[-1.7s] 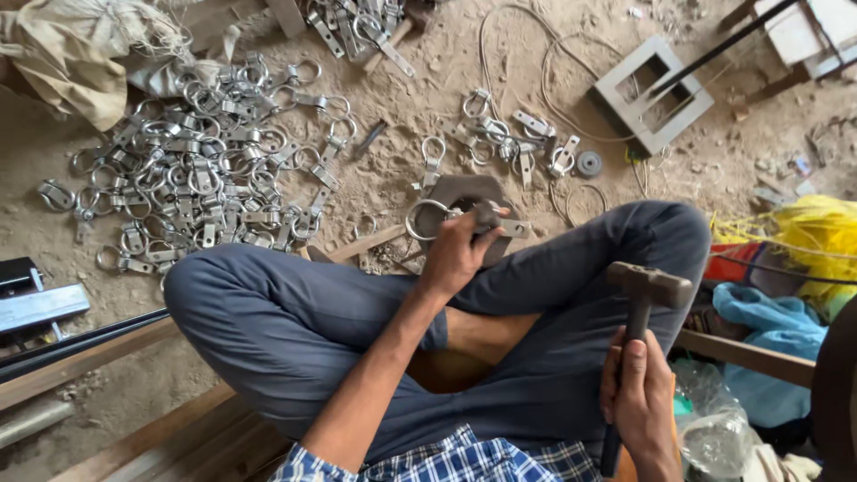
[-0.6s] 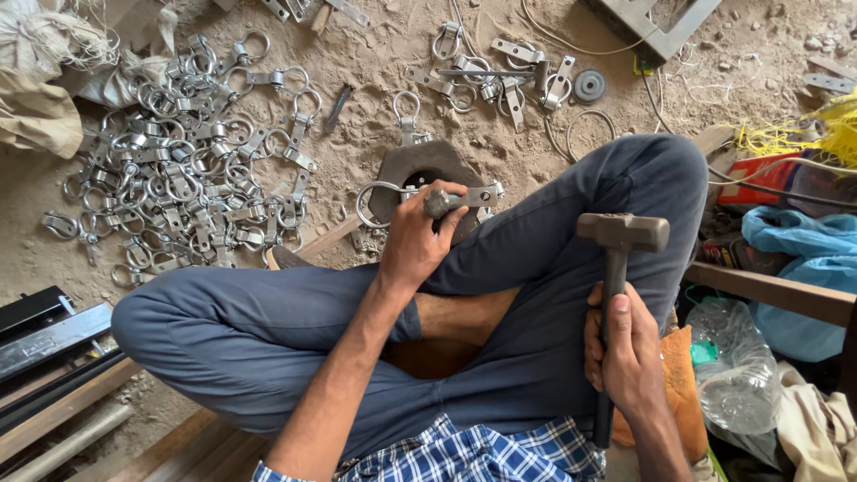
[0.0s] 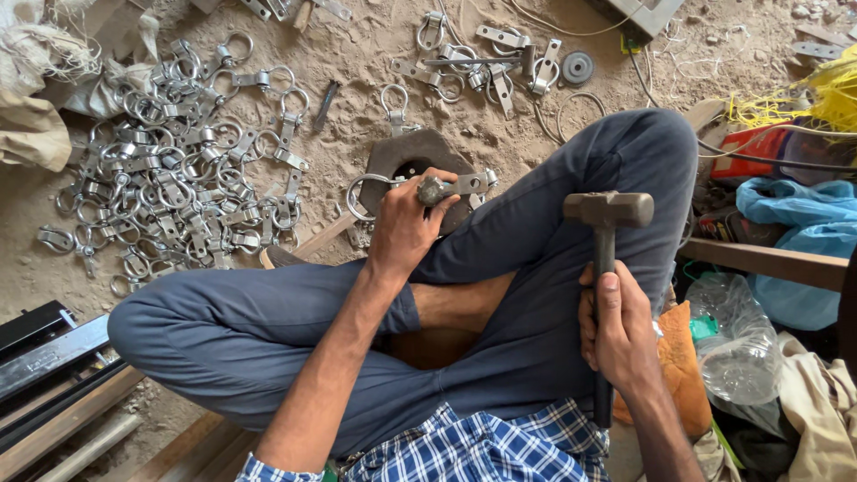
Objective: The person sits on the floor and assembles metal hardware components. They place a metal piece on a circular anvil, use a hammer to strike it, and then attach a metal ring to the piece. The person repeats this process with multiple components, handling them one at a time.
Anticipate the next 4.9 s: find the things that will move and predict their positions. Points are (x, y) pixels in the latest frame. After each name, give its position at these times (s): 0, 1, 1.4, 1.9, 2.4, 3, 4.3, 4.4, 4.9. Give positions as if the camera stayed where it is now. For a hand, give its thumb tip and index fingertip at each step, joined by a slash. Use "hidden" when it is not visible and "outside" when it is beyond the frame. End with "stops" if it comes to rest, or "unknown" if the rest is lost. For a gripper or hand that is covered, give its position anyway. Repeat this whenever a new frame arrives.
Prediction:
hammer with dark handle: (605, 265) (574, 247) (588, 246) (589, 247) (571, 261) (796, 329) (603, 272) stops
steel chisel: (435, 191) (474, 180) (481, 170) (469, 176) (470, 173) (467, 177) (420, 191) (416, 196) (422, 193)
metal strap with ring: (412, 191) (411, 190) (413, 195) (410, 195) (392, 206) (385, 213) (435, 180) (439, 179) (445, 174)
left hand: (460, 196)/(451, 181) (476, 196)/(477, 163) (484, 181)/(478, 156) (483, 185)/(473, 158) (476, 185)/(469, 161) (473, 190)/(464, 165) (450, 187)/(437, 172) stops
right hand: (609, 272)/(581, 284) (571, 269)/(565, 270) (590, 266)/(574, 276) (593, 266)/(573, 276) (567, 275)/(551, 284) (553, 265)/(564, 261) (618, 274)/(582, 294) stops

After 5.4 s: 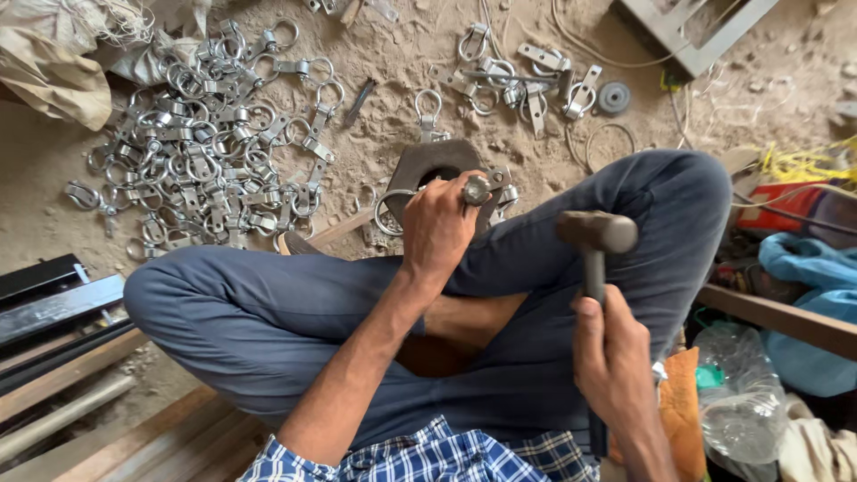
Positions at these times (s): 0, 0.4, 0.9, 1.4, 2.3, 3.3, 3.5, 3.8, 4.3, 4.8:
hammer with dark handle: (595, 287) (524, 235) (524, 254) (639, 305) (645, 291) (605, 320) (629, 296) (620, 272) (651, 264) (596, 303)
steel chisel: (473, 193) (485, 186) (487, 183) (440, 177) (452, 178) (493, 161) (534, 212) (548, 311) (573, 292) (525, 319)
metal strap with ring: (412, 206) (412, 204) (403, 205) (469, 186) (483, 173) (422, 199) (439, 210) stops
left hand: (487, 193)/(478, 174) (492, 195)/(482, 175) (493, 193)/(487, 170) (473, 183)/(459, 171) (482, 178)/(472, 162) (504, 175)/(497, 147) (525, 231)/(523, 201) (525, 327)/(522, 302) (518, 404)/(519, 391) (503, 401)/(501, 391)
right hand: (586, 296)/(576, 306) (520, 251)/(528, 258) (517, 271)/(526, 278) (642, 313)/(613, 321) (654, 300)/(614, 314) (584, 335)/(594, 330) (565, 326)/(601, 309) (562, 317)/(588, 281) (598, 285)/(614, 277) (545, 318)/(566, 308)

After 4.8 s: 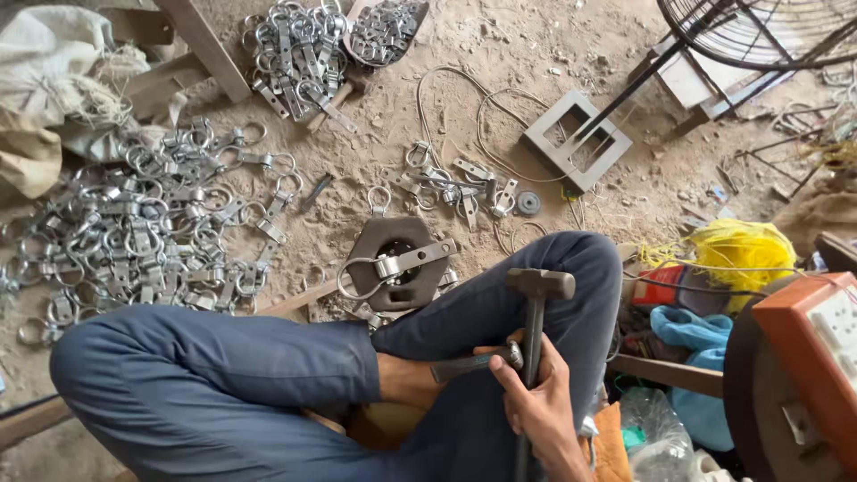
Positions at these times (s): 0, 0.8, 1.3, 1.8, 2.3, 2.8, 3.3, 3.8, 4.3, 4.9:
hammer with dark handle: (533, 341) (551, 323) (551, 320) (555, 318) (549, 319) (548, 317) (545, 318) (536, 322) (527, 326) (517, 287)
steel chisel: (475, 363) (497, 349) (496, 349) (500, 347) (493, 352) (495, 340) (493, 346) (485, 340) (473, 341) (443, 293)
left hand: (457, 478)/(455, 468) outside outside outside/(472, 481) outside/(463, 479) outside outside outside/(459, 479) (433, 421)/(440, 413) (455, 318)/(457, 283)
right hand: (493, 358)/(509, 350) (515, 346)/(529, 339) (517, 345)/(529, 338) (521, 343)/(535, 334) (515, 346)/(526, 338) (515, 340)/(526, 329) (513, 341)/(525, 331) (504, 338)/(519, 329) (493, 336)/(506, 329) (474, 314)/(497, 290)

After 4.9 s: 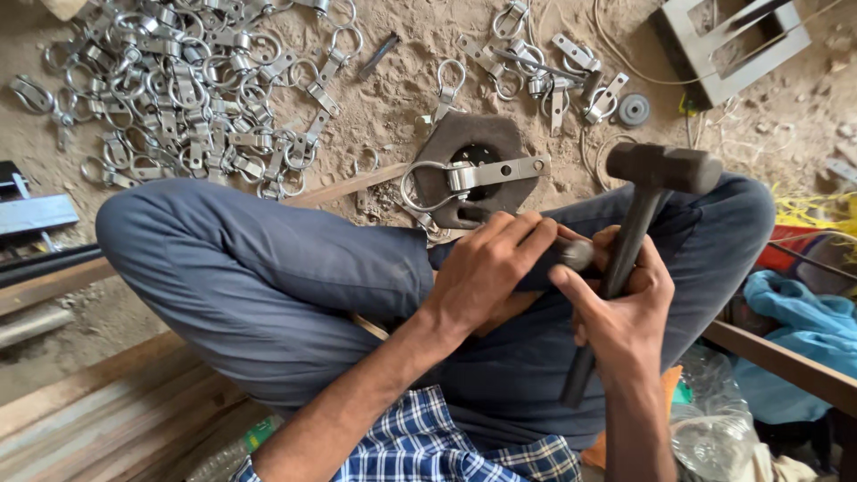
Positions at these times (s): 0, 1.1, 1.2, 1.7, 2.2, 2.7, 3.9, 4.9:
hammer with dark handle: (627, 248) (694, 299) (695, 302) (585, 302) (548, 290) (631, 338) (625, 327) (615, 323)
steel chisel: (522, 233) (495, 193) (503, 201) (518, 205) (516, 215) (473, 195) (479, 200) (529, 200)
left hand: (530, 265)/(544, 225) (517, 200)/(514, 177) (516, 206)/(518, 179) (521, 218)/(524, 190) (519, 225)/(522, 200) (492, 211)/(491, 193) (497, 203)/(495, 185) (527, 210)/(530, 183)
right hand: (558, 269)/(595, 245) (717, 313)/(663, 302) (717, 311)/(662, 305) (579, 315)/(569, 314) (534, 315)/(539, 324) (635, 348)/(596, 350) (634, 336)/(591, 343) (617, 329)/(584, 341)

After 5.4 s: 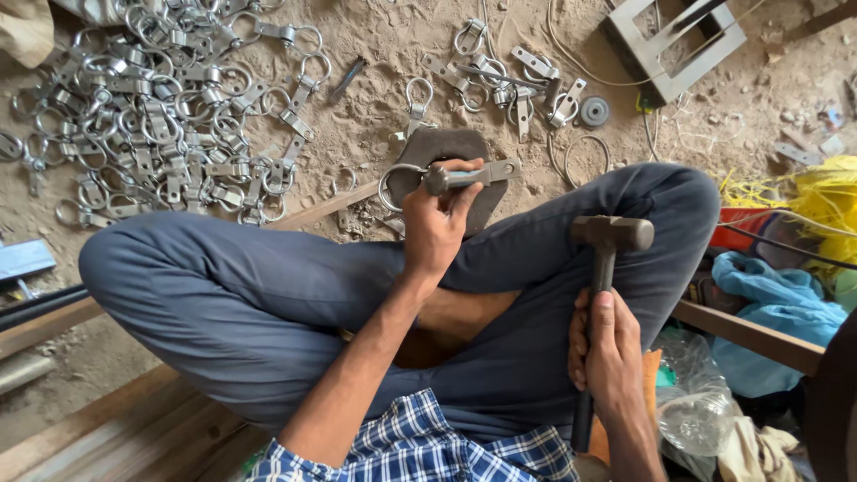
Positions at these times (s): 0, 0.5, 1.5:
steel chisel: (454, 179) (451, 186) (496, 185)
left hand: (482, 184)/(474, 166) (476, 188)/(466, 172) (494, 194)/(504, 162)

